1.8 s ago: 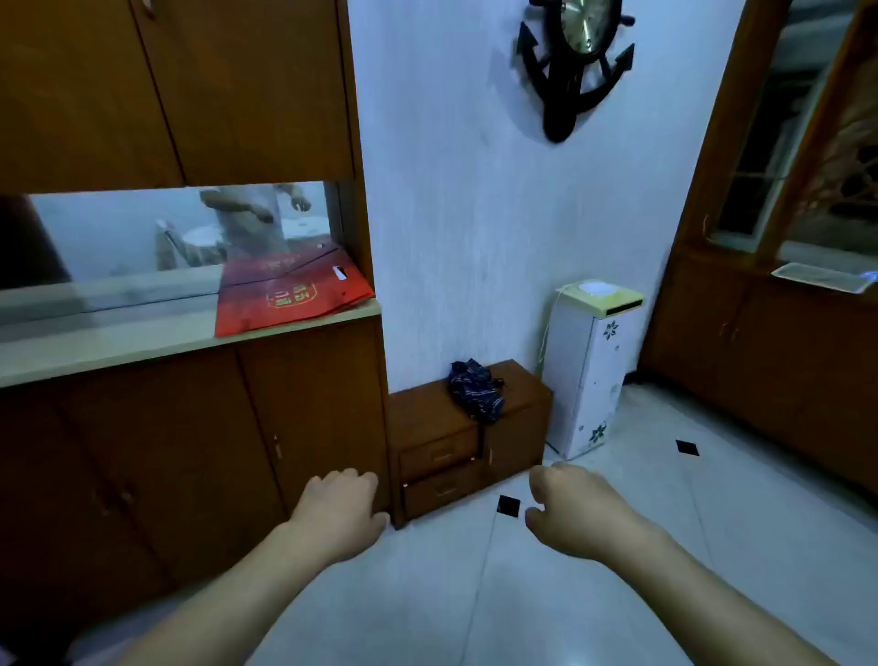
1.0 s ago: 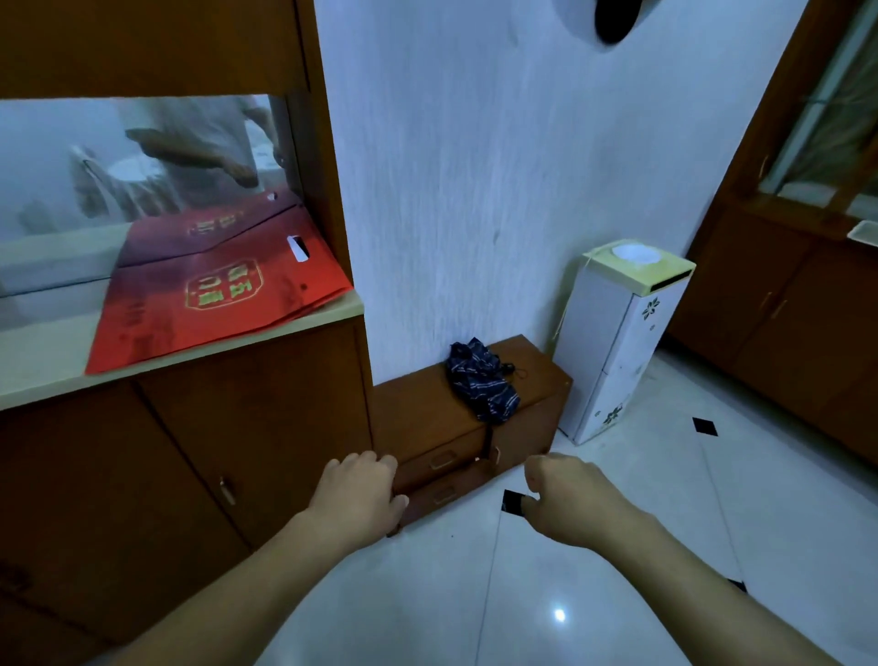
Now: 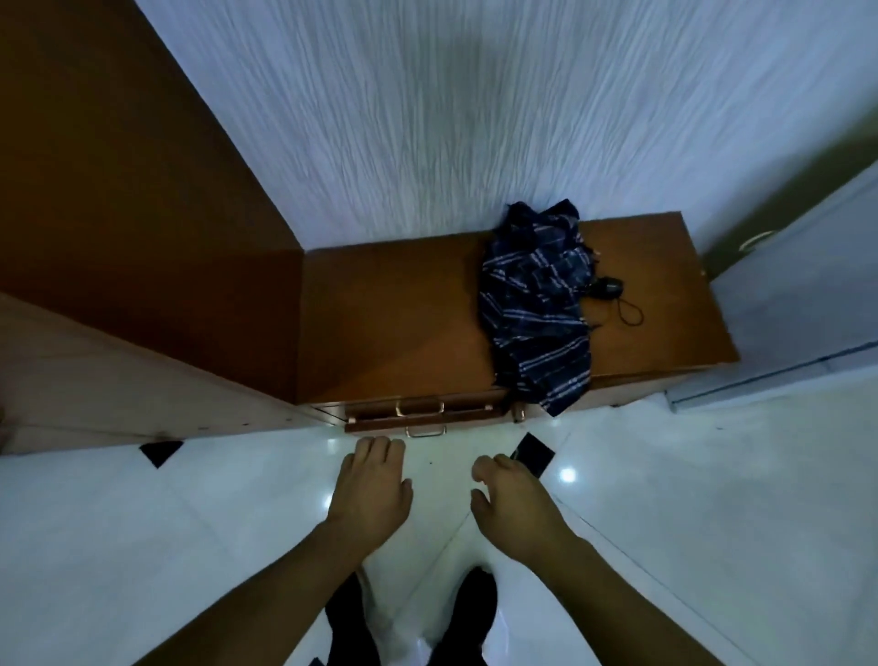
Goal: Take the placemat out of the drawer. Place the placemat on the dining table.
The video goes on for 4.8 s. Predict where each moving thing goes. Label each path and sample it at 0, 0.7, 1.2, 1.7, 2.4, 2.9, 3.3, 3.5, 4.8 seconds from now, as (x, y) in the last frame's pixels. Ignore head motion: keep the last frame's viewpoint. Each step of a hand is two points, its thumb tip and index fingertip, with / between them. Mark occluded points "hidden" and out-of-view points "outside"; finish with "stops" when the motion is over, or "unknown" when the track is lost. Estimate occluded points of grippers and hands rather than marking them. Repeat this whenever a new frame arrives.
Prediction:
wooden drawer: (418, 406) (420, 405) (428, 472) (419, 481) stops
pink floral placemat: hidden hidden (418, 440) (419, 444) (424, 453) (412, 454) (405, 465) (413, 465) hidden
left hand: (414, 477)/(404, 443) (414, 446)/(417, 412) (424, 564)/(432, 538) (379, 482)/(357, 470) (379, 488)/(356, 474) (358, 490)/(320, 460) (333, 490)/(337, 483) (344, 493)/(341, 495) unknown
right hand: (474, 487)/(472, 474) (428, 437)/(419, 409) (433, 580)/(428, 534) (449, 470)/(463, 454) (442, 467)/(468, 469) (438, 465)/(456, 477) (445, 490)/(450, 495) (461, 485)/(471, 494) unknown

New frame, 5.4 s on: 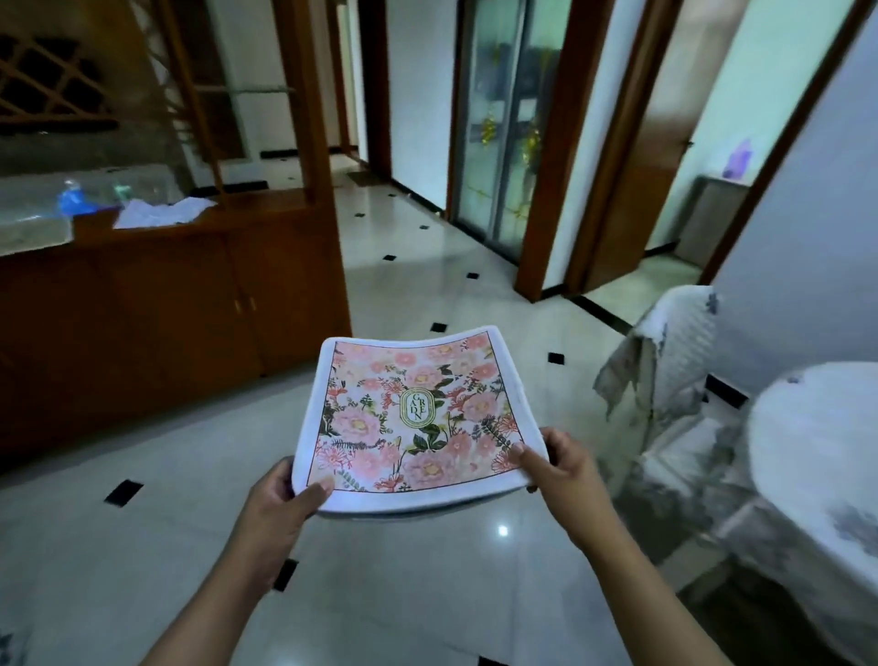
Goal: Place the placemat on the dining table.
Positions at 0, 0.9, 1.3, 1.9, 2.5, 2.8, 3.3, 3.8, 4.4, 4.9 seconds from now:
pink floral placemat: (417, 416) (872, 426) outside outside outside outside outside outside outside outside
left hand: (337, 486)/(330, 464) (752, 426)/(756, 411) (833, 454)/(833, 440) (825, 496)/(812, 483) (836, 480)/(838, 481) outside outside outside outside outside
right hand: (514, 450)/(520, 455) outside outside outside outside outside outside outside outside outside

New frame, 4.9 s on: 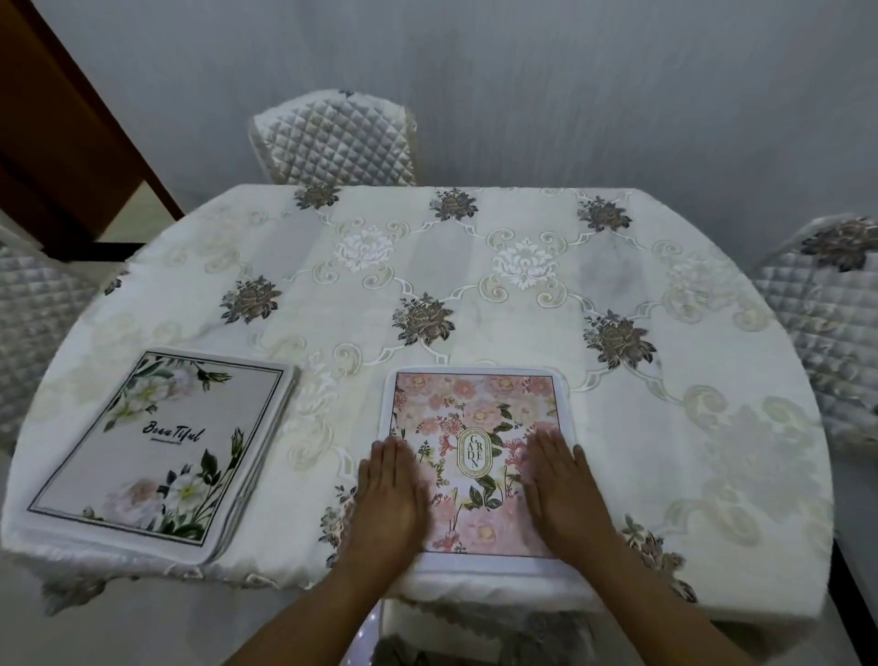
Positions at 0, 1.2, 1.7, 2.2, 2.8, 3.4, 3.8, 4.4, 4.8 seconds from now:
pink floral placemat: (475, 457) (496, 459) stops
white "Beautiful" placemat with roses: (165, 444) (165, 444) (165, 444) (170, 442) (178, 439) (138, 430) (209, 510) outside hidden
left hand: (420, 478)/(399, 443) (372, 542)/(348, 497) outside outside (20, 478)/(7, 486) outside outside outside outside
right hand: (528, 473)/(533, 437) (519, 525)/(537, 491) (169, 594)/(214, 564) (192, 501)/(210, 502) (206, 487)/(196, 504) (125, 498)/(132, 526) outside unknown

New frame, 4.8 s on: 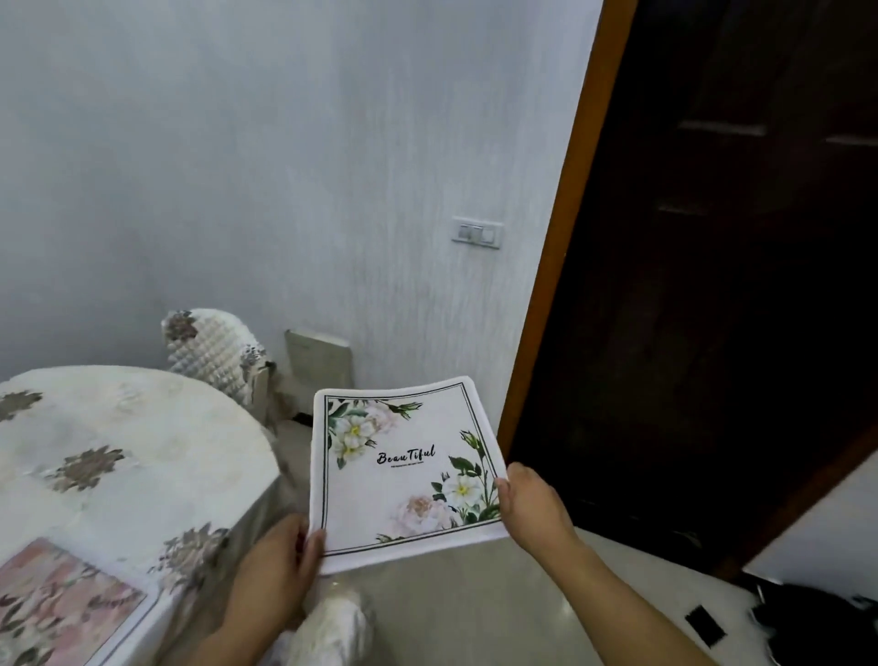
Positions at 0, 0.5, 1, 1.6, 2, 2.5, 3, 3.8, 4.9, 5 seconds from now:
white "Beautiful" placemat with roses: (406, 464) (407, 379) (312, 348) (144, 317) (112, 406) (131, 429) (134, 430) (141, 437) (119, 443) (119, 443)
left hand: (321, 533)/(303, 554) (358, 410)/(349, 422) (300, 380)/(303, 387) (147, 347)/(154, 350) (164, 397)/(176, 394) (199, 407)/(207, 405) (174, 394)/(156, 412) (79, 453)/(54, 481) (242, 377)/(243, 378) (269, 369)/(275, 374)
right hand: (499, 474)/(506, 484) (475, 374)/(482, 383) (370, 321)/(374, 326) (203, 283)/(212, 288) (114, 357)/(121, 359) (130, 377)/(139, 380) (168, 396)/(146, 411) (71, 443)/(38, 465) (187, 355)/(176, 360) (218, 356)/(207, 362)

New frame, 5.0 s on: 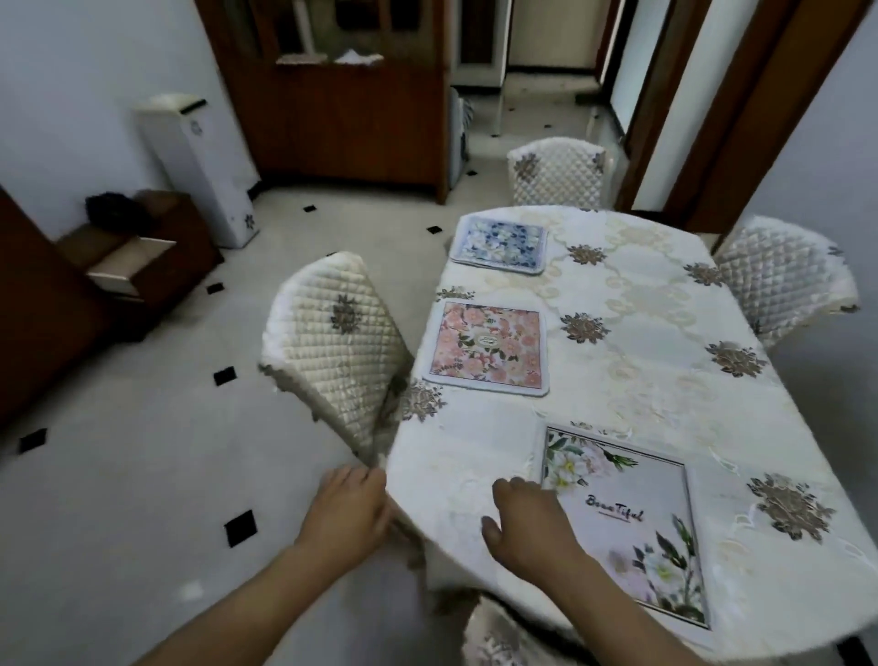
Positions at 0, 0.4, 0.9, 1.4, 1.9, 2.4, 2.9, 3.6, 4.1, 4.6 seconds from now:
blue floral placemat: (501, 243) (501, 243) (501, 243) (501, 243) (501, 243) (501, 243) (501, 243) (493, 233) (495, 241) (512, 204)
left hand: (386, 510)/(376, 505) (133, 480)/(125, 471) (123, 359)/(113, 361) (104, 279)/(98, 274) (185, 212)/(186, 208) (297, 173)/(299, 171) (388, 164)/(395, 163) (470, 202)/(476, 199) (481, 211)/(480, 210) (498, 172)/(493, 170)
right hand: (486, 516)/(502, 508) (227, 461)/(246, 446) (187, 337)/(202, 331) (158, 266)/(173, 263) (222, 219)/(231, 217) (313, 183)/(321, 184) (396, 184)/(405, 190) (468, 235)/(472, 243) (483, 247)/(480, 249) (515, 202)/(506, 206)

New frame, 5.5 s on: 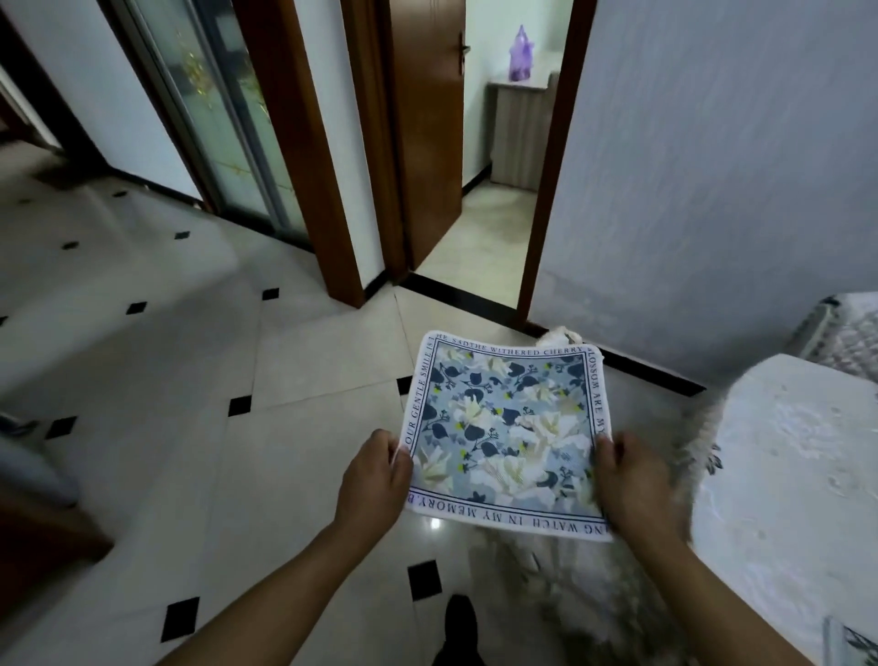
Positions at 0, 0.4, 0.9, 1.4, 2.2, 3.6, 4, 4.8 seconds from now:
blue floral placemat: (505, 433) (459, 339) (464, 274) (531, 245) (690, 237) outside outside outside
left hand: (402, 445)/(396, 458) (374, 334)/(371, 343) (390, 242)/(385, 248) (471, 206)/(465, 210) (657, 184)/(651, 186) outside outside outside
right hand: (602, 435)/(605, 462) (530, 327)/(532, 344) (509, 264)/(505, 277) (573, 240)/(567, 249) (717, 233)/(703, 237) outside outside outside

